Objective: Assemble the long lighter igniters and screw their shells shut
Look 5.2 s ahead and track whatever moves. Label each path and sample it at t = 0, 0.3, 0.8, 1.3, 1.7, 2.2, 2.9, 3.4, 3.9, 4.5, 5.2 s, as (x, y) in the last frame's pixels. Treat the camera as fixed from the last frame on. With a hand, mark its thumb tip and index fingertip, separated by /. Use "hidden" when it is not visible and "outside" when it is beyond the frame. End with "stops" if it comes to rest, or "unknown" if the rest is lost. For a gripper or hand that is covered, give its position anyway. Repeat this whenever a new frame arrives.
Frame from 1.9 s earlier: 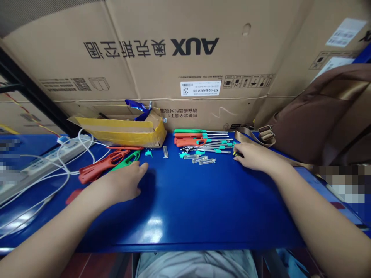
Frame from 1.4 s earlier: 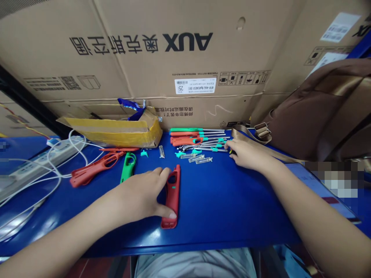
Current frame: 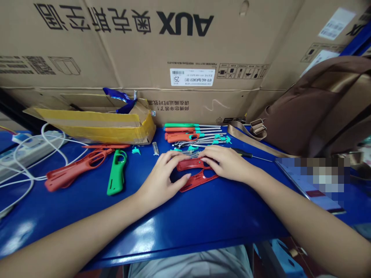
metal igniter tube with wires and green collar: hidden hidden hidden (207, 144) (205, 143) (211, 138) (214, 134) (218, 132) stops
left hand: (189, 174)/(191, 160) (193, 186)/(193, 172) (192, 192)/(194, 180) (192, 191)/(197, 181) (189, 188)/(190, 181) (186, 185)/(186, 179) (178, 153)/(181, 139) (185, 145)/(180, 144) (177, 141)/(177, 136) (190, 141)/(190, 139) (184, 136)/(187, 133)
right hand: (204, 159)/(199, 161) (204, 156)/(200, 158) (202, 161)/(194, 160) (214, 149)/(209, 146) (216, 145)/(206, 143) (216, 139)/(217, 139) (217, 135)/(217, 137) (220, 133)/(219, 136) stops

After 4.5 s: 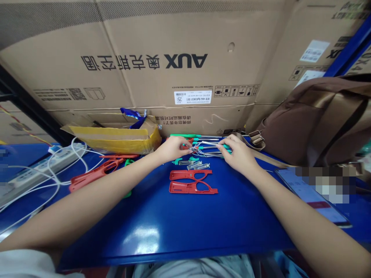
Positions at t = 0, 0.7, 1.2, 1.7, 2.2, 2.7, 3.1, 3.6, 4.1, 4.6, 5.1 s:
metal igniter tube with wires and green collar: (216, 144) (216, 144) (217, 141) (213, 153) (217, 146) (215, 145) (214, 145) (216, 144) (213, 152) (214, 145) (214, 145)
left hand: (191, 151)/(192, 150) (186, 147)/(189, 144) (190, 150)/(193, 145) (191, 142)/(192, 142) (188, 140)/(188, 144) (189, 145)/(191, 142) (194, 152)/(195, 152) (192, 152)/(196, 151) (194, 148)/(198, 147) (187, 149)/(196, 145) (187, 148)/(190, 145)
right hand: (218, 145)/(218, 147) (218, 145)/(218, 147) (221, 142)/(221, 146) (215, 153)/(216, 154) (220, 147)/(222, 149) (217, 146)/(223, 149) (218, 146)/(223, 149) (219, 145)/(224, 148) (215, 153)/(220, 154) (217, 148)/(216, 148) (218, 146)/(218, 148)

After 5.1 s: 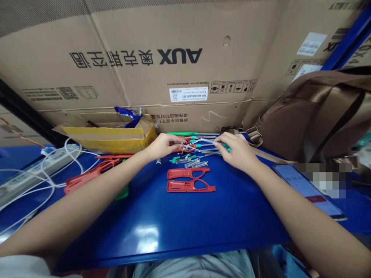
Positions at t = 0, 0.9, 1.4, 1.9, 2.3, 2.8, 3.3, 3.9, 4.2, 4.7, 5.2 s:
red lighter shell half (base): (190, 186) (190, 186) (190, 186) (187, 187) (186, 187) (185, 186) (186, 186) (186, 188) (186, 188) (185, 188) (182, 190)
metal igniter tube with wires and green collar: (211, 142) (207, 154) (209, 169) (213, 179) (212, 182) (210, 177) (210, 184) (209, 185) (208, 185) (206, 187) (205, 189)
left hand: (184, 146)/(187, 143) (180, 151)/(180, 159) (180, 168)/(185, 171) (183, 190)/(188, 178) (181, 192)/(185, 184) (180, 182)/(186, 180) (182, 186)/(187, 185) (182, 188)/(187, 187) (181, 188)/(187, 187) (182, 190)/(186, 187) (182, 197)/(189, 187)
right hand: (215, 144)/(215, 145) (211, 156)/(212, 157) (215, 171)/(214, 174) (218, 182)/(221, 184) (217, 184)/(219, 182) (212, 180)/(216, 181) (212, 186)/(214, 185) (213, 183)/(213, 191) (213, 183)/(217, 191) (206, 186)/(212, 186) (202, 193)/(212, 189)

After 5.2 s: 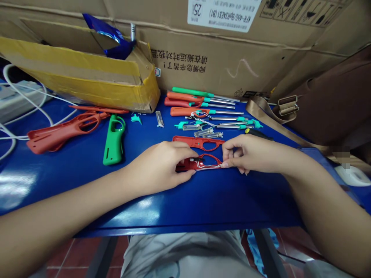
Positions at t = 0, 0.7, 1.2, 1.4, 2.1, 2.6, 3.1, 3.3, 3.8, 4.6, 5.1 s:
metal igniter tube with wires and green collar: (221, 165) (213, 166) (215, 164) (215, 166) (214, 161) (209, 161) (211, 161) (212, 160) (210, 160) (209, 162) (209, 164)
left hand: (191, 171)/(199, 160) (192, 168)/(198, 160) (190, 168)/(197, 159) (190, 168)/(197, 160) (191, 157)/(193, 158) (192, 156)/(194, 157) (196, 161)/(198, 158) (197, 166)/(201, 160) (198, 167)/(206, 158) (194, 168)/(198, 154) (194, 169)/(196, 156)
right hand: (216, 169)/(229, 166) (215, 167)/(212, 170) (215, 167)/(212, 169) (218, 171)/(215, 176) (211, 165)/(207, 164) (212, 160)/(209, 166) (214, 161)/(214, 163) (215, 161)/(215, 162) (207, 155)/(206, 155) (210, 156)/(199, 157) (210, 160)/(199, 161)

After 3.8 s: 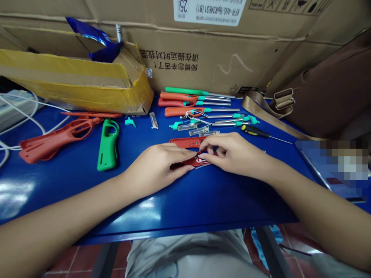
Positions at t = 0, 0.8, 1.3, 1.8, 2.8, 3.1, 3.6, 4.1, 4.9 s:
metal igniter tube with wires and green collar: (206, 160) (205, 162) (205, 164) (206, 165) (230, 165) stops
small green plastic trigger: (174, 125) (174, 125) (174, 125) (174, 125) (174, 125) (174, 125) (168, 134) (175, 142) (194, 162)
left hand: (194, 167)/(201, 159) (190, 169)/(193, 155) (190, 170)/(191, 157) (190, 169)/(192, 158) (171, 137)/(179, 124) (168, 136)/(173, 122) (169, 138)/(170, 134) (172, 135)/(169, 136) (193, 163)/(196, 158)
right hand: (203, 155)/(201, 155) (205, 156)/(194, 157) (206, 160)/(195, 162) (208, 156)/(197, 157) (213, 133)/(202, 125) (215, 133)/(204, 122) (213, 137)/(201, 123) (206, 147)/(196, 139) (199, 162)/(203, 163)

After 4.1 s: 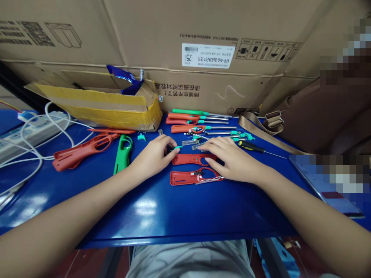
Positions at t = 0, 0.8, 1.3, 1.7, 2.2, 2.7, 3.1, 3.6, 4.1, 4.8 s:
red lighter shell half (base): (192, 178) (192, 178) (196, 177) (195, 178) (194, 179) (194, 179) (194, 179) (194, 180) (192, 180) (193, 189)
metal igniter tube with wires and green collar: (220, 178) (220, 178) (215, 179) (213, 178) (212, 178) (213, 177) (212, 177) (213, 177) (210, 179) (214, 183)
small green plastic trigger: (182, 155) (196, 170) (207, 172) (204, 173) (203, 173) (203, 174) (203, 173) (203, 174) (202, 175) (202, 185)
left hand: (178, 149)/(175, 150) (196, 173)/(198, 169) (193, 176)/(196, 175) (193, 176)/(196, 176) (193, 175)/(196, 175) (192, 175)/(196, 175) (191, 175)/(196, 176) (192, 176)/(197, 176) (193, 180)/(204, 173) (198, 184)/(199, 178)
right hand: (207, 160)/(199, 153) (201, 173)/(205, 174) (218, 176)/(219, 179) (213, 175)/(214, 180) (212, 175)/(214, 183) (213, 176)/(214, 182) (212, 175)/(215, 180) (213, 176)/(212, 183) (206, 179)/(213, 179) (209, 193)/(207, 187)

